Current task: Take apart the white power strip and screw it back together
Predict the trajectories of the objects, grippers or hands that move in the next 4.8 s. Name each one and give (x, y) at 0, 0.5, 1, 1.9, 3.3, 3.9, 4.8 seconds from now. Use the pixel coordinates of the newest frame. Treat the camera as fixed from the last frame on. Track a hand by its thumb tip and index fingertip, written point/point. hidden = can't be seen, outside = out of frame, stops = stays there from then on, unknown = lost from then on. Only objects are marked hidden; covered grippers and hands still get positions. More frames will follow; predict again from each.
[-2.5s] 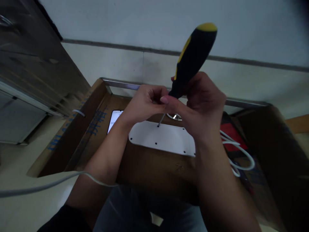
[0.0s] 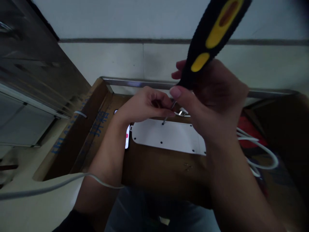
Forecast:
black and yellow screwdriver: (203, 55) (212, 59) (201, 52) (202, 54) (195, 58) (221, 75) (217, 66)
white power strip: (168, 137) (168, 137) (168, 137) (168, 136) (169, 137) (169, 137) (173, 143)
right hand: (171, 97)/(178, 73) (170, 96)/(177, 70) (173, 93)/(194, 75) (175, 88)/(198, 72) (169, 101)/(189, 75) (197, 98)/(189, 73) (191, 91)/(195, 77)

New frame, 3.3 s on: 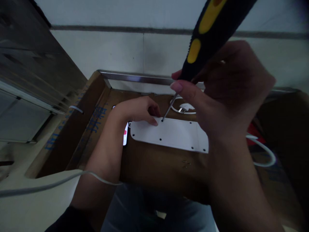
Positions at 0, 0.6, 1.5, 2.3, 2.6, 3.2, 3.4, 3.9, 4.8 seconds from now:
black and yellow screwdriver: (202, 46) (230, 66) (227, 54) (233, 63) (235, 65) (235, 66) (235, 66) (235, 66) (238, 65)
white power strip: (168, 134) (168, 134) (172, 140) stops
left hand: (155, 124)/(157, 120) (156, 125)/(158, 120) (159, 131)/(162, 123) (158, 131)/(159, 125) stops
right hand: (170, 95)/(193, 67) (200, 92)/(194, 64) (195, 84)/(200, 68) (191, 75)/(187, 89) (193, 74)/(188, 89) (197, 72)/(188, 90) (197, 73)/(188, 89) (194, 75)/(188, 89) (198, 73)/(189, 88)

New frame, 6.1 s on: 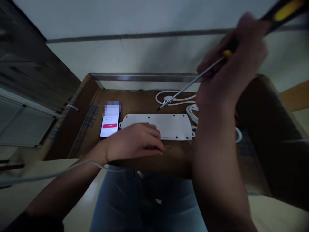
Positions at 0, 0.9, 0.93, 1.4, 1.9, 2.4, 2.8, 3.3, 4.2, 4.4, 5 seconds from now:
black and yellow screwdriver: hidden (167, 65) (167, 65) (162, 69) (160, 77) (155, 69) (154, 69) (162, 61) (142, 68) (153, 62) (158, 68)
white power strip: (158, 126) (158, 126) (158, 126) (158, 126) (158, 128) (157, 120) (155, 119) (155, 119) (155, 120) (154, 120) (152, 119)
left hand: (163, 150)/(164, 151) (168, 154)/(170, 152) (168, 154)/(171, 152) (160, 150)/(158, 151) (156, 140)/(153, 119) (156, 132)/(153, 111) (149, 118)/(154, 112) (153, 115)/(152, 115) (149, 125)/(155, 120) (148, 123)/(151, 123) (149, 124)/(149, 122)

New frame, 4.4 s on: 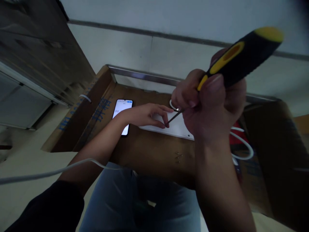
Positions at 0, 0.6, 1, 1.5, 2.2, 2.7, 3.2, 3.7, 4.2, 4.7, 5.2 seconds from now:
black and yellow screwdriver: (225, 72) (212, 77) (205, 71) (211, 73) (211, 73) (225, 83) (216, 74) (211, 73) (219, 76) (215, 72) (212, 69)
left hand: (165, 127)/(167, 128) (165, 129)/(164, 127) (168, 126)/(173, 126) (171, 128)/(169, 125) (174, 129)/(168, 123) (175, 124)/(172, 122) (176, 122)/(176, 123) (180, 124)/(168, 120) (177, 123)/(170, 122) (177, 120)/(176, 121) (176, 120)/(175, 117)
right hand: (213, 78)/(212, 65) (172, 109)/(202, 84) (182, 107)/(188, 89) (168, 114)/(188, 95) (173, 111)/(188, 100) (173, 114)/(193, 96) (176, 114)/(185, 93) (174, 112)/(188, 100) (170, 114)/(184, 92) (181, 107)/(189, 84) (177, 107)/(194, 88)

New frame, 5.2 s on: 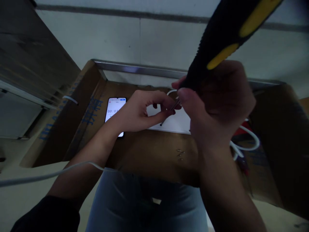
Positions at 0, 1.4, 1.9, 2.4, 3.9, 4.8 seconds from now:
black and yellow screwdriver: (217, 46) (223, 50) (218, 54) (218, 54) (217, 59) (224, 59)
left hand: (175, 116)/(173, 112) (178, 116)/(172, 114) (158, 129)/(166, 110) (157, 130)/(164, 113) (157, 128)/(166, 113) (167, 124)/(167, 119)
right hand: (175, 100)/(195, 73) (172, 104)/(197, 64) (180, 94)/(201, 60) (180, 96)/(205, 56) (181, 95)/(200, 57) (181, 99)/(203, 59)

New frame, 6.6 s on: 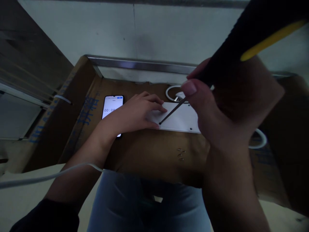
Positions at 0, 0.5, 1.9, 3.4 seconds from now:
black and yellow screwdriver: (234, 52) (240, 61) (221, 56) (212, 54)
left hand: (159, 127)/(166, 113) (158, 127)/(165, 114) (160, 124)/(168, 113) (176, 115)/(173, 114)
right hand: (180, 91)/(190, 79) (197, 85)/(188, 84) (179, 94)/(182, 83) (186, 89)/(201, 57)

